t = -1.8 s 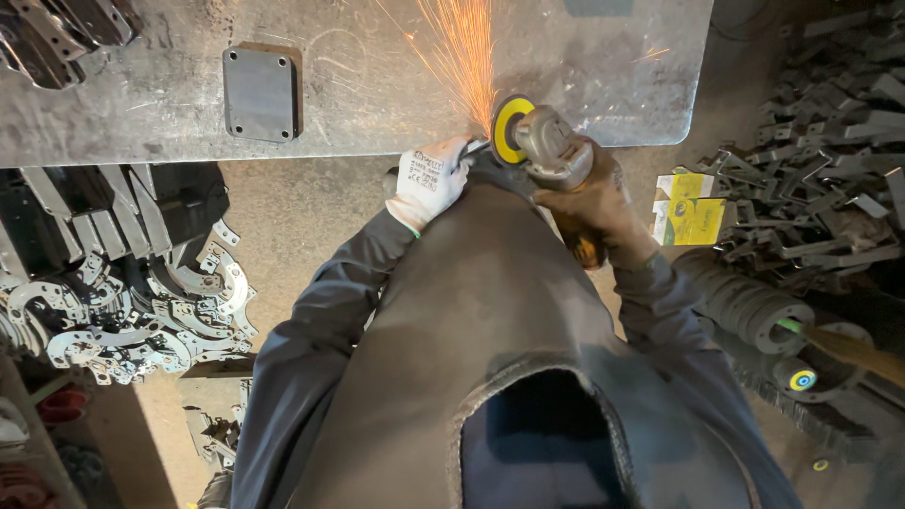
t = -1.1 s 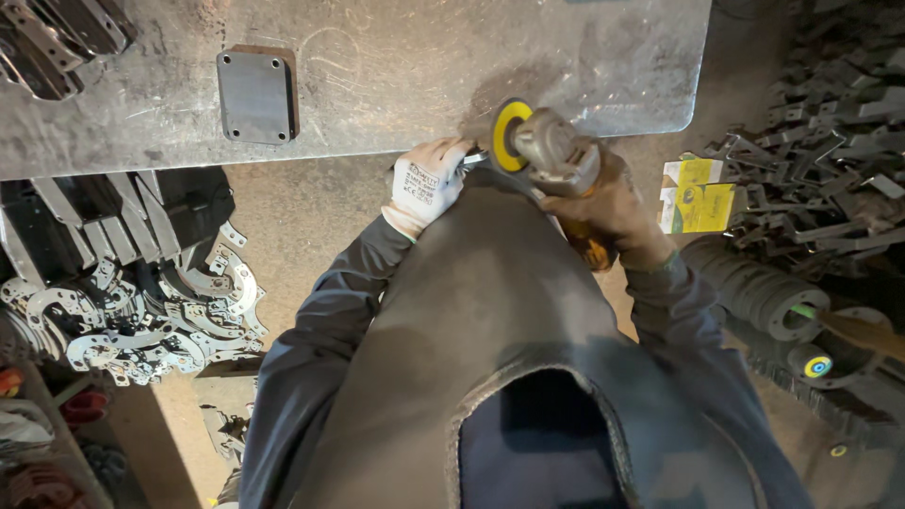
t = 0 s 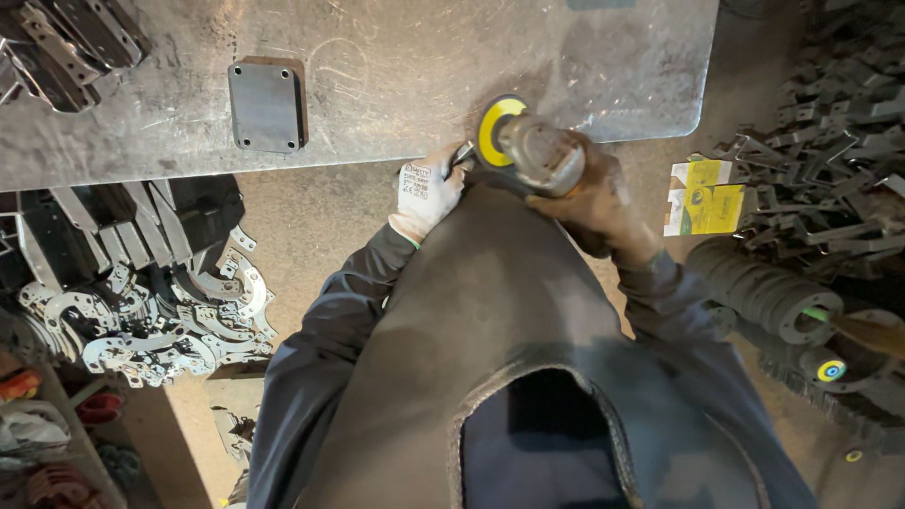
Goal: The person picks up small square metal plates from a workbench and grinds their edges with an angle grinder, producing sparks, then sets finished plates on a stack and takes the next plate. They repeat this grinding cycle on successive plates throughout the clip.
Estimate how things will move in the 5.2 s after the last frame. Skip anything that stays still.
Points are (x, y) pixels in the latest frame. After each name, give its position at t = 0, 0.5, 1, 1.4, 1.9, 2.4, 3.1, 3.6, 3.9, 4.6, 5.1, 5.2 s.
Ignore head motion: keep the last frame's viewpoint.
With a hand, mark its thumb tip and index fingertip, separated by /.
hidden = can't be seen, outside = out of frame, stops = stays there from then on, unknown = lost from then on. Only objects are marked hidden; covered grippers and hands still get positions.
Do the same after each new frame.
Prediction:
angle grinder with yellow disc: (549, 164) (569, 173) (582, 177) (582, 166) (560, 157) (577, 168) (589, 162) (579, 158) (579, 152) (527, 113) (393, 133) (379, 139)
square metal plate with four holes: (461, 157) (478, 150) (441, 125) (452, 129) (476, 144) (487, 150) (422, 161) (413, 176) (414, 182) (412, 146) (393, 152) (391, 157)
left hand: (462, 165)/(468, 142) (463, 162)/(467, 154) (436, 119)/(435, 100) (455, 117)/(450, 105) (475, 153)/(478, 129) (468, 164)/(475, 143) (374, 107)/(407, 121) (370, 124)/(430, 100) (380, 158)/(428, 142) (415, 147)/(414, 140) (420, 151)/(417, 148) (411, 148)/(416, 153)
right hand: (533, 202)/(557, 134) (548, 186)/(553, 148) (560, 193)/(567, 160) (557, 189)/(579, 145) (539, 189)/(566, 126) (560, 178)/(569, 141) (573, 176)/(578, 144) (564, 177)/(572, 140) (563, 170)/(573, 130) (497, 139)/(527, 74) (379, 161)/(361, 87) (366, 166)/(349, 103)

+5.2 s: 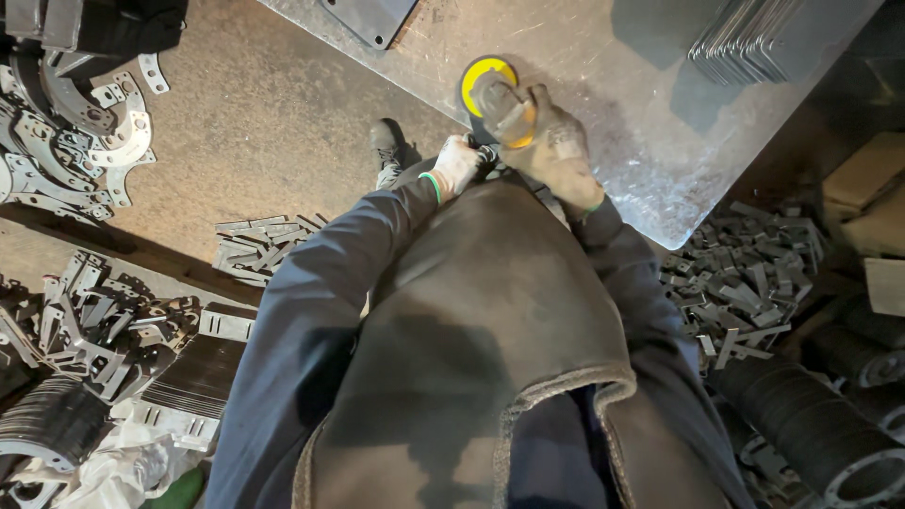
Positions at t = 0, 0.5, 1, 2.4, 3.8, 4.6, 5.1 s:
angle grinder with yellow disc: (512, 119) (584, 99) (614, 161) (632, 216) (655, 200) (631, 197) (635, 198)
square metal plate with four holes: (484, 133) (513, 124) (509, 122) (543, 155) outside stops
square metal plate with four holes: (372, 16) (372, 16) (372, 16) (372, 16) (372, 16) (422, 21) (419, 51)
left hand: (508, 139)/(507, 145) (518, 127)/(514, 129) (510, 107)/(498, 110) (527, 99)/(526, 120) outside (442, 53)/outside (414, 57)/(413, 76)
right hand: (481, 133)/(510, 67) (537, 97)/(590, 39) (584, 165)/(609, 129) (612, 221)/(631, 203) (633, 204)/(655, 178) (606, 199)/(637, 173) (608, 203)/(635, 176)

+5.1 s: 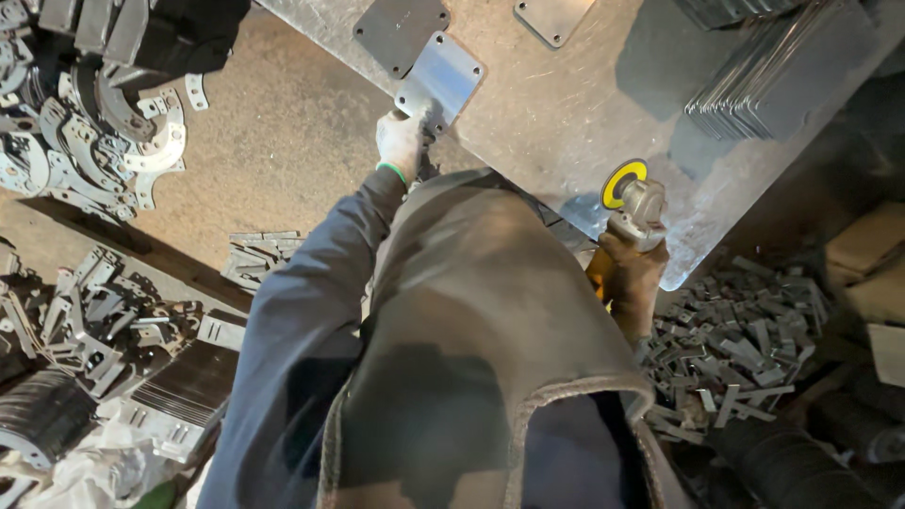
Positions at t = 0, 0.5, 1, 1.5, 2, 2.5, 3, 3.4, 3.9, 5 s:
angle grinder with yellow disc: (629, 229) (625, 229) (621, 234) (614, 239) (609, 231) stops
square metal plate with four holes: (440, 83) (464, 116) (523, 141) (541, 180) (534, 178) stops
left hand: (435, 86)/(432, 103) (461, 133)/(450, 124) (532, 139)/(540, 110) (543, 170)/(564, 156) (547, 170)/(564, 165) (549, 171)/(562, 166) (547, 173)/(566, 163) (543, 175)/(565, 163) (547, 172)/(559, 166) (561, 181)/(566, 165)
right hand: (604, 232)/(631, 210) (598, 233)/(621, 210) (599, 244)/(624, 222) (589, 252)/(621, 225) (585, 237)/(614, 211) (587, 238)/(624, 208) (582, 240)/(618, 211) stops

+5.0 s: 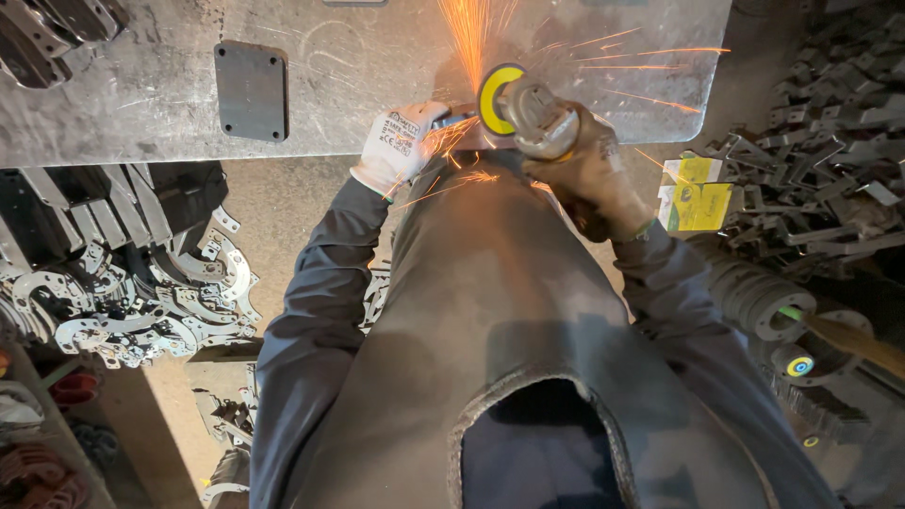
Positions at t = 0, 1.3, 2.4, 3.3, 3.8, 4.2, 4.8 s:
angle grinder with yellow disc: (544, 134) (537, 135) (555, 136) (559, 136) (560, 143) (514, 143) (551, 138)
left hand: (457, 127)/(452, 108) (438, 127)/(448, 107) (446, 125)/(455, 103) (447, 125)/(450, 112) (441, 128)/(429, 111) (451, 136)/(447, 98) (443, 135)/(444, 105)
right hand: (525, 165)/(555, 101) (520, 168)/(549, 102) (533, 157)/(555, 110) (531, 157)/(552, 107) (538, 165)/(555, 123) (508, 183)/(530, 110) (535, 141)/(539, 107)

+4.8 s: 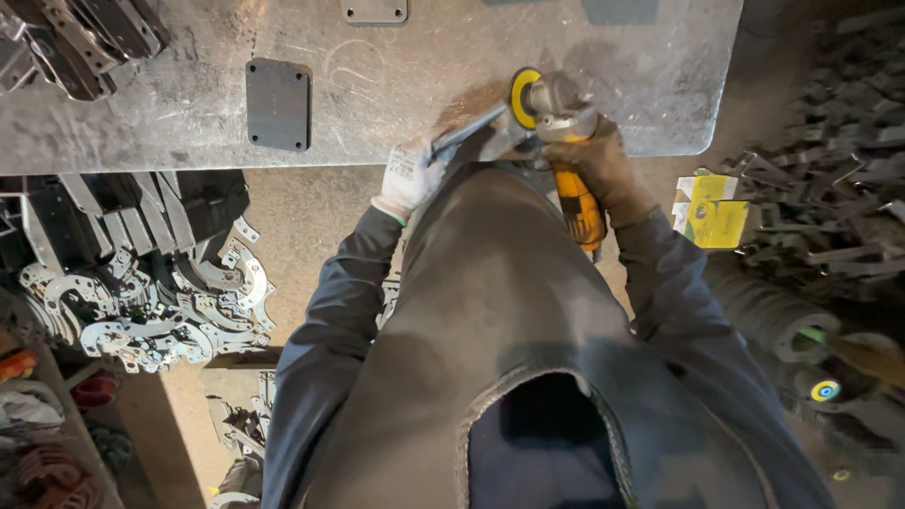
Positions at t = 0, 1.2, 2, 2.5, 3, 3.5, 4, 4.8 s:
angle grinder with yellow disc: (563, 147) (575, 171) (579, 189) (590, 183) (560, 178) (575, 182) stops
square metal plate with four holes: (470, 133) (490, 159) (492, 179) (502, 178) (474, 145) (494, 173) (486, 162) (488, 166)
left hand: (459, 143)/(460, 115) (491, 170)/(492, 148) (484, 190)/(491, 161) (477, 187)/(489, 165) (459, 172)/(461, 156) (483, 182)/(481, 165) (477, 175)/(478, 156) (479, 181)/(477, 166)
right hand: (547, 150)/(552, 118) (556, 201)/(584, 144) (564, 226)/(584, 165) (568, 205)/(582, 163) (549, 216)/(582, 148) (558, 203)/(565, 159) (562, 205)/(575, 163) (562, 205)/(565, 165)

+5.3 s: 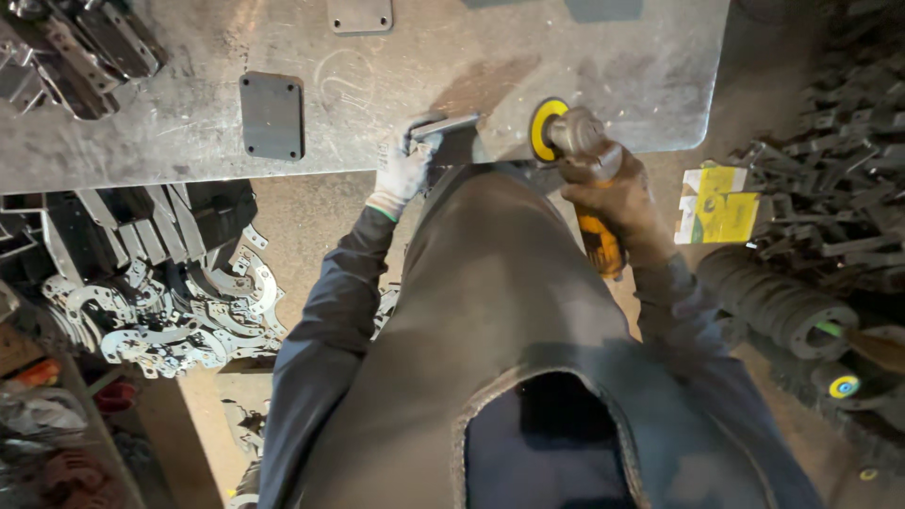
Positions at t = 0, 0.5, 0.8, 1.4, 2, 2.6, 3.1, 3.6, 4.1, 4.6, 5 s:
angle grinder with yellow disc: (587, 170) (580, 162) (556, 160) (579, 173) (573, 172) (589, 168) (570, 173) (577, 169) (590, 170) (593, 167) (566, 152)
square metal plate with four holes: (448, 136) (463, 136) (476, 146) (487, 146) (480, 158) (495, 163) (471, 159) (484, 158) (464, 134) (450, 147) (476, 132)
left hand: (444, 124)/(447, 103) (459, 135)/(449, 123) (479, 157)/(481, 131) (478, 159)/(473, 149) (477, 163)/(479, 147) (464, 181)/(478, 155) (468, 168)/(475, 144) (466, 177)/(473, 154) (446, 144)/(452, 130) (445, 139)/(433, 135) (474, 142)/(468, 125)
right hand: (565, 193)/(578, 156) (555, 192)/(579, 140) (543, 194)/(571, 132) (561, 195)/(563, 155) (557, 206)/(569, 151) (568, 183)/(570, 149) (552, 210)/(573, 147) (562, 192)/(564, 154) (572, 188)/(577, 153) (574, 194)/(589, 153) (550, 188)/(581, 125)

